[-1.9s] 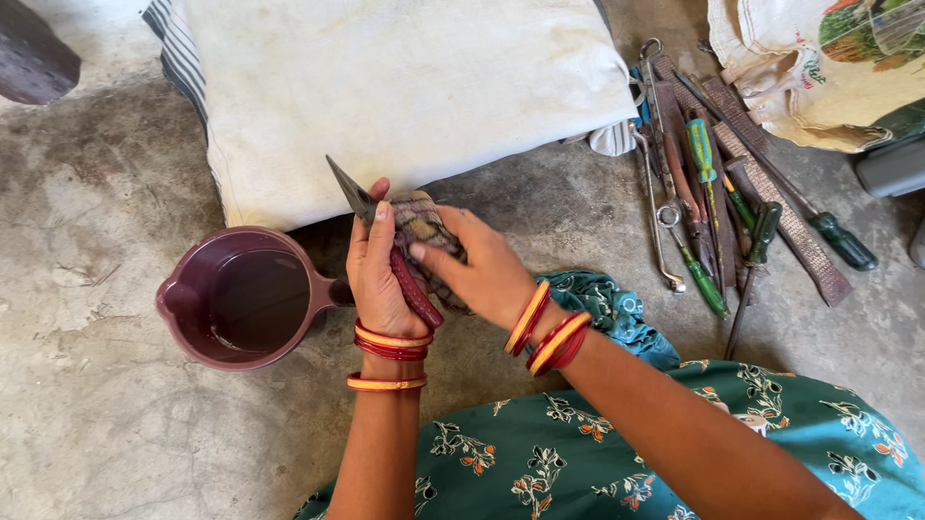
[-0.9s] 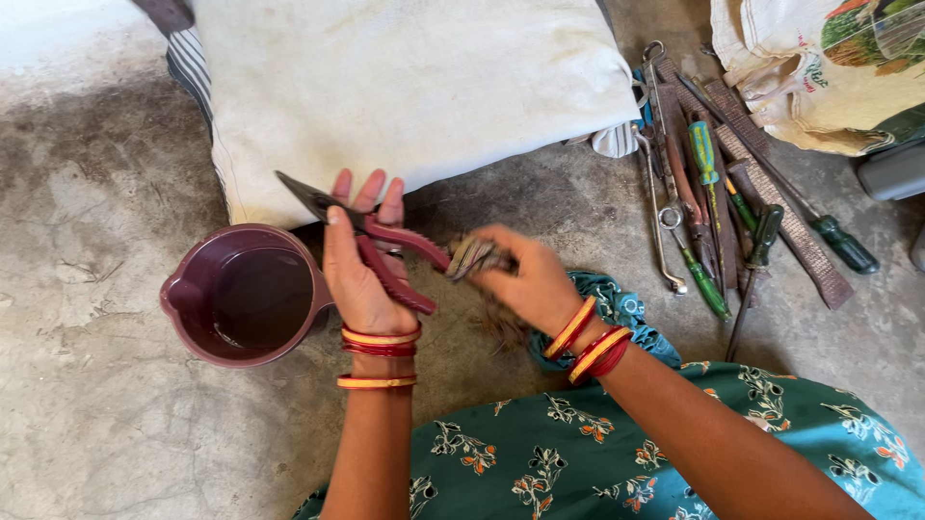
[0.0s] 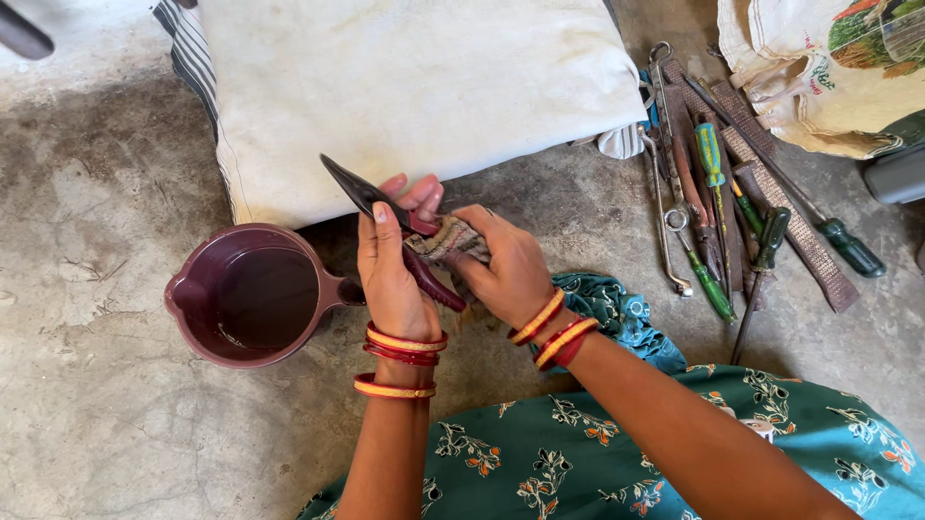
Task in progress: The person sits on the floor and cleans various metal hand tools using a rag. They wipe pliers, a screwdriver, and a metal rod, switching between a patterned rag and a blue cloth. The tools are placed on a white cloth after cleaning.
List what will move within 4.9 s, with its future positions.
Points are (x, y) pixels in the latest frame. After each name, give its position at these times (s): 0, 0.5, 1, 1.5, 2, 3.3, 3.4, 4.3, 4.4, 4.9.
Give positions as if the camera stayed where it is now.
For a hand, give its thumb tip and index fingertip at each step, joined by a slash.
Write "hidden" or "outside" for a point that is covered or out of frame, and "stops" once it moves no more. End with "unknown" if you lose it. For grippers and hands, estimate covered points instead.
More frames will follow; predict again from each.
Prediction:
red-handled needle-nose pliers: (399, 224) (407, 232) (413, 231) (422, 241) (407, 250) (416, 227) (412, 229) (403, 235) (401, 228) (417, 236)
brown plaid rag: (451, 243) (459, 253) (468, 257) (471, 265) (478, 239) (457, 218) (456, 235) (486, 267) (494, 252) (456, 240)
left hand: (377, 208)/(403, 182) (380, 215)/(409, 193) (386, 213)/(414, 184) (392, 219)/(419, 193) (384, 209)/(421, 212) (388, 203)/(413, 166) (379, 204)/(405, 167) (365, 216)/(404, 188) (361, 213)/(399, 184) (389, 214)/(424, 189)
right hand: (449, 253)/(453, 213) (470, 274)/(449, 223) (462, 226)/(453, 245) (466, 225)/(448, 245) (486, 214)/(455, 203) (443, 252)/(441, 225) (439, 257)/(444, 203) (476, 215)/(464, 213) (489, 197)/(475, 195) (435, 230)/(444, 207)

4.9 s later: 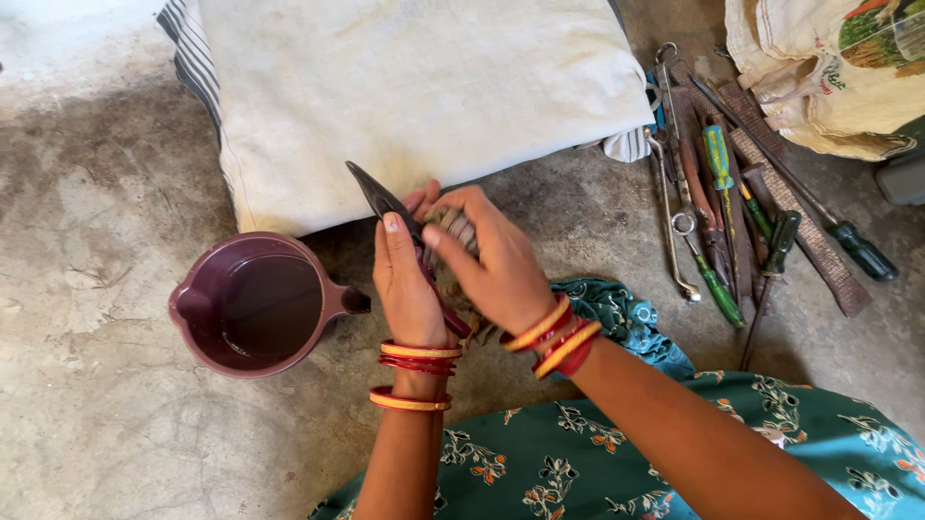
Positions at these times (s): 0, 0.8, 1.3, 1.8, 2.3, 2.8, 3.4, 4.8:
red-handled needle-nose pliers: (413, 238) (414, 242) (412, 240) (424, 244) (453, 263) (472, 271) (474, 263) (464, 260)
brown plaid rag: (452, 243) (472, 294) (449, 230) (502, 277) (466, 226) (474, 203) (488, 232) (486, 215)
left hand: (385, 217)/(420, 191) (369, 218)/(415, 196) (382, 217)/(425, 198) (385, 220)/(422, 201) (421, 211)/(455, 192) (446, 227)/(476, 227) (424, 215)/(447, 189) (474, 254)/(457, 212)
right hand: (431, 233)/(440, 209) (463, 228)/(447, 235) (424, 231)/(436, 203) (481, 287)/(486, 257) (455, 258)/(438, 242) (447, 231)/(454, 193) (468, 242)/(472, 212) (467, 231)/(466, 201)

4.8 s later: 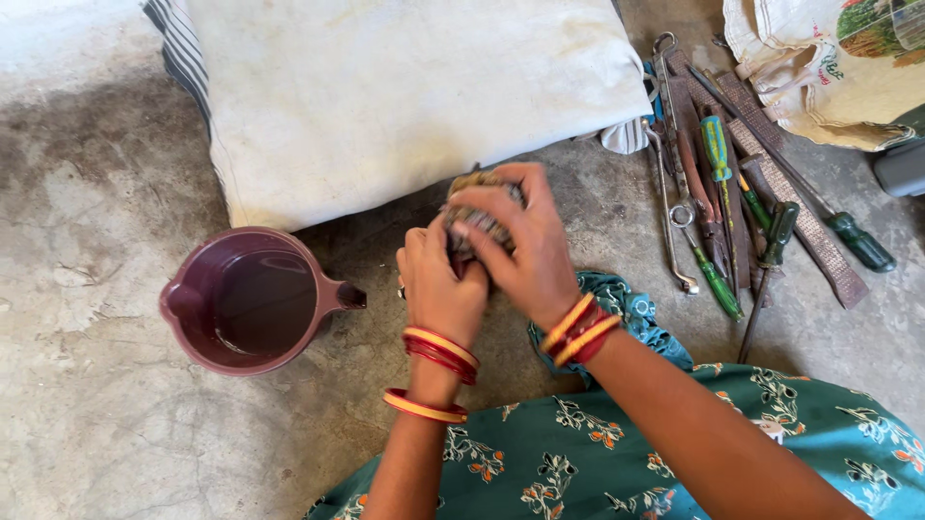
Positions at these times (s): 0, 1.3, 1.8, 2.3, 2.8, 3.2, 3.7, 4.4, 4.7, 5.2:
red-handled needle-nose pliers: (460, 257) (456, 241) (479, 265) (461, 228) (489, 253) (456, 223) (461, 221) (469, 217) (459, 221) (435, 236)
brown plaid rag: (481, 211) (514, 220) (506, 231) stops
teal patterned cloth: (622, 315) (622, 315) (622, 315) (484, 234) (497, 187) (548, 196) (478, 187) (507, 191) (493, 208) (453, 191)
left hand: (470, 251)/(453, 208) (482, 237)/(454, 198) (503, 256)/(472, 224) (472, 242)/(481, 224) (501, 260)/(478, 204) (446, 230)/(439, 186) (491, 258)/(477, 235) (463, 220)/(439, 194) (436, 208)/(437, 177) (414, 206)/(453, 184)
right hand: (462, 227)/(460, 197) (497, 213)/(516, 172) (535, 328)/(541, 236) (472, 275)/(467, 210) (497, 177)/(512, 161) (616, 142)/(561, 129) (520, 124)/(478, 161) (508, 170)/(519, 151) (491, 211)/(490, 184) (473, 195)/(473, 164)

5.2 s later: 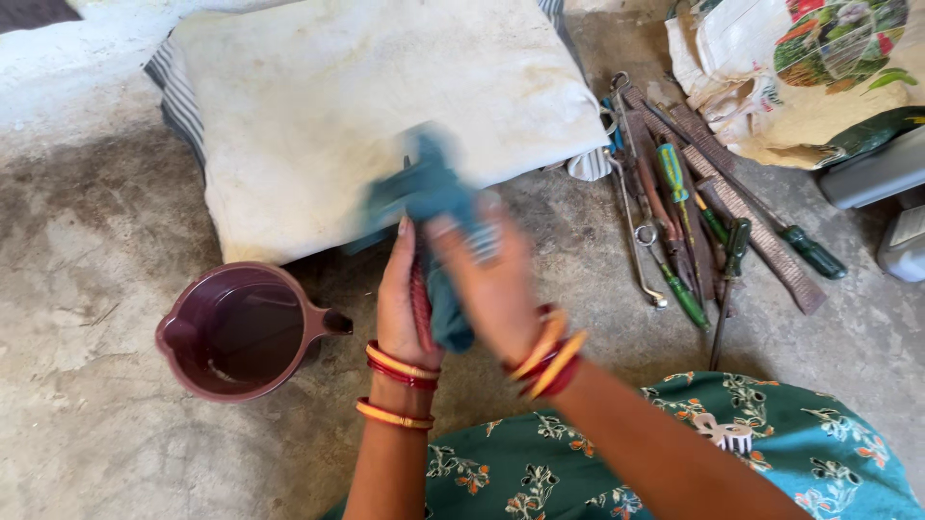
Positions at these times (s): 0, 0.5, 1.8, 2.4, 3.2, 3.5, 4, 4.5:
red-handled needle-nose pliers: (419, 260) (466, 256) (416, 237) (421, 240) (387, 235) (387, 231) (403, 233) (387, 254)
teal patterned cloth: (431, 217) (455, 176) (448, 230) (435, 198) (495, 305) (419, 254) (459, 270) (436, 276)
left hand: (399, 233)/(434, 212) (487, 267)/(464, 205) (432, 245)/(398, 204) (438, 253)/(413, 202) (379, 236)/(364, 205) (382, 241)/(374, 204) (390, 235)/(379, 201) (350, 239)/(368, 199)
right hand: (449, 220)/(449, 193) (476, 140)/(486, 140) (419, 227)/(448, 189) (429, 200)/(437, 150) (490, 298)/(461, 261) (421, 268)/(424, 205) (440, 229)/(434, 245) (426, 257)/(433, 242)

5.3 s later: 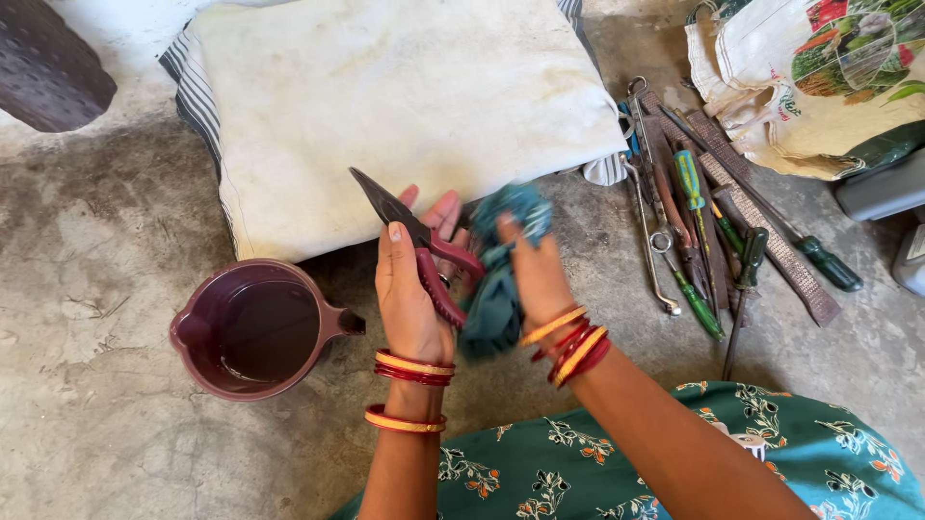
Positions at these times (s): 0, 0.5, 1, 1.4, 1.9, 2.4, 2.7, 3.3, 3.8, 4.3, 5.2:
red-handled needle-nose pliers: (425, 243) (442, 229) (350, 223) (365, 174) (325, 123) (319, 127) (315, 131) (307, 130) (277, 120) (282, 109) (282, 109)
teal patterned cloth: (503, 263) (470, 201) (495, 308) (466, 260) (354, 182) (355, 182) (357, 182) (357, 184) (383, 186) (543, 216) (700, 266)
left hand: (390, 229)/(413, 195) (437, 227)/(433, 196) (299, 208)/(310, 165) (314, 145)/(346, 128) (301, 138)/(280, 108) (288, 142)/(271, 116) (288, 145)/(274, 120) (287, 154)/(267, 127) (298, 141)/(278, 109) (449, 155)/(434, 123) (674, 203)/(672, 184)
right hand: (504, 216)/(496, 224) (452, 188)/(459, 159) (495, 308)/(471, 261) (420, 193)/(438, 219) (325, 132)/(330, 116) (310, 134)/(312, 117) (307, 138)/(308, 119) (301, 134)/(310, 123) (355, 113)/(354, 117) (530, 141)/(516, 138) (712, 218)/(714, 214)

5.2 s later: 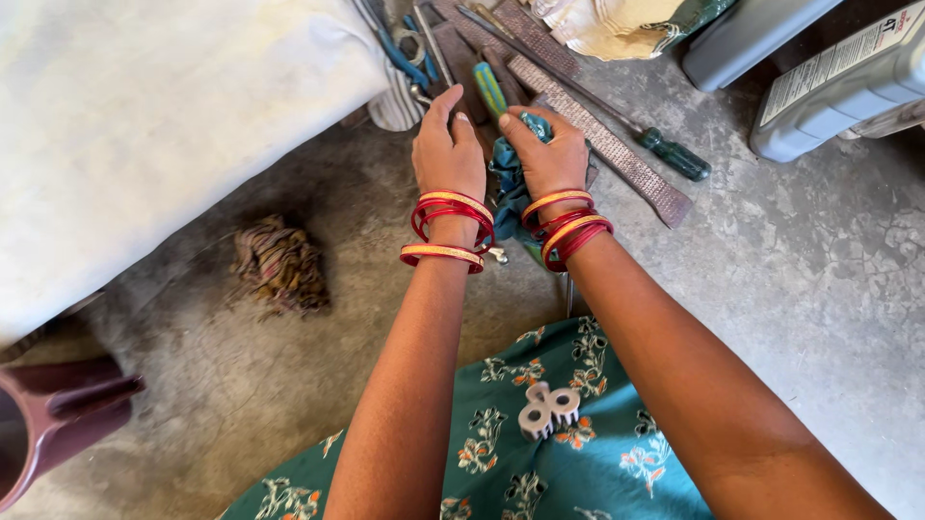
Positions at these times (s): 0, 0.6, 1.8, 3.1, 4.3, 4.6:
brown plaid rag: (280, 264) (280, 264) (280, 264) (239, 295) (107, 304) (167, 283)
teal patterned cloth: (515, 181) (526, 125) (319, 290) outside stops
green and blue handled screwdriver: (496, 104) (491, 118) (184, 159) (108, 345) (61, 370) (141, 362)
left hand: (458, 115)/(455, 91) (486, 132)/(475, 106) (242, 143)/(225, 139) (132, 344)/(117, 331) (54, 359)/(72, 313) (114, 345)/(138, 307)
right hand: (505, 122)/(516, 115) (494, 137)/(516, 124) (387, 146)/(392, 190) (229, 274)/(215, 257) (56, 301)/(103, 258) (137, 272)/(175, 243)

